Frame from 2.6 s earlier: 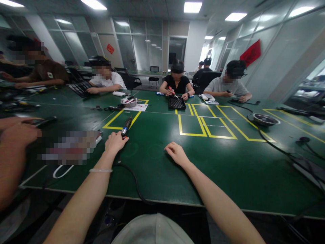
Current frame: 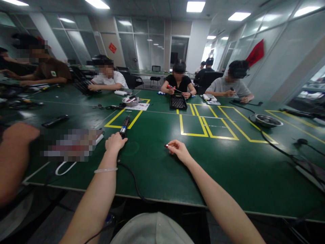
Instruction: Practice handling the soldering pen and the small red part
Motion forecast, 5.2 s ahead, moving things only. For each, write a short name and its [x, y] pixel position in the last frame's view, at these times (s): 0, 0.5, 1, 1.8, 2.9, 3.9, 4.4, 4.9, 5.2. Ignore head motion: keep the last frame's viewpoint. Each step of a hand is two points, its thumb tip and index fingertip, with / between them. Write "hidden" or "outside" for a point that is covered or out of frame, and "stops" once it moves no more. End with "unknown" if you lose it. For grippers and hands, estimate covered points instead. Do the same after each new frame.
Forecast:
black and blue corded soldering pen: [124, 127] [145, 131] [168, 138] [169, 136] [125, 127] [123, 130] [123, 130] [123, 130] [124, 127]
left hand: [127, 138]/[121, 137] [146, 143]/[141, 137] [164, 152]/[164, 142] [164, 149]/[164, 141] [126, 138]/[121, 134] [170, 142]/[174, 140] [169, 145]/[169, 144] [147, 134]/[145, 130] [127, 138]/[119, 136]

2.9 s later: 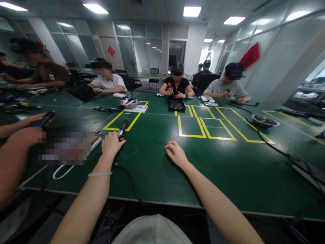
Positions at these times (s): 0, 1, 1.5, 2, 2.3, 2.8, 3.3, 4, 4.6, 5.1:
black and blue corded soldering pen: [122, 129] [121, 132] [121, 132] [121, 132] [122, 130] [135, 133] [164, 139] [166, 139] [159, 135] [125, 129]
left hand: [124, 140]/[119, 137] [167, 144]/[171, 142] [167, 147]/[166, 146] [145, 136]/[143, 132] [125, 141]/[117, 139] [138, 143]/[133, 139] [162, 154]/[162, 142] [164, 154]/[164, 143] [157, 148]/[155, 139] [128, 139]/[122, 136]

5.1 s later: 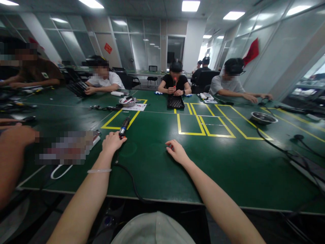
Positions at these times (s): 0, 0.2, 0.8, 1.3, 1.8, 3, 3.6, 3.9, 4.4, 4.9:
black and blue corded soldering pen: [124, 127] [122, 128] [120, 131] [120, 131] [120, 131] [121, 129] [149, 132] [163, 137] [165, 139] [167, 137]
small red part: hidden hidden [150, 136] [166, 144] [166, 146] [165, 146] [163, 146] [164, 148] [161, 150] hidden
left hand: [127, 137]/[120, 134] [125, 138]/[119, 132] [151, 137]/[152, 136] [165, 141]/[169, 141] [166, 147]/[166, 144] [126, 139]/[119, 138] [150, 145]/[146, 137] [160, 151]/[159, 141] [161, 153]/[161, 143] [164, 150]/[162, 144]

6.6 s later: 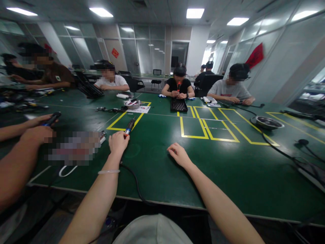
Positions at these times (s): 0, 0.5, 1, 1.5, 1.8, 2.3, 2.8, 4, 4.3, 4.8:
black and blue corded soldering pen: hidden [128, 131] [128, 131] [128, 131] [128, 130] [128, 130] [149, 133] [169, 140] [169, 138] [146, 131]

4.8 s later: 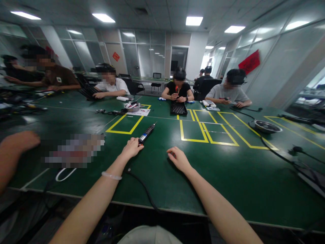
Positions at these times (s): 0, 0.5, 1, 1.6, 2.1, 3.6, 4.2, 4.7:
black and blue corded soldering pen: [146, 134] [135, 132] [133, 135] [133, 135] [133, 135] [158, 139] [168, 144] [168, 144]
small red part: hidden hidden [144, 139] [170, 149] [170, 150] [168, 151] hidden hidden
left hand: [143, 146]/[140, 142] [134, 144]/[130, 138] [146, 140]/[146, 139] [171, 148]/[175, 145] [170, 152]/[170, 150] [158, 152]/[154, 145] [164, 159]/[164, 150] [165, 159]/[164, 150]

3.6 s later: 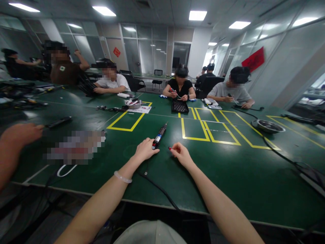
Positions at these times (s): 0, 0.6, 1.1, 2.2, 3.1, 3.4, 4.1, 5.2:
black and blue corded soldering pen: [159, 136] [170, 142] [169, 142] [133, 130] [130, 132] [130, 132] [130, 132] [152, 134]
left hand: [159, 150]/[155, 142] [165, 157]/[165, 148] [166, 157]/[165, 147] [134, 140]/[128, 137] [162, 141]/[166, 140] [172, 148]/[176, 144] [166, 148]/[166, 145] [152, 146]/[146, 141]
right hand: [171, 150]/[173, 150] [168, 155]/[167, 154] [168, 154]/[165, 155] [171, 153]/[168, 152] [170, 151]/[169, 151] [171, 149]/[171, 151] [171, 150]/[172, 149] [168, 152]/[169, 150]

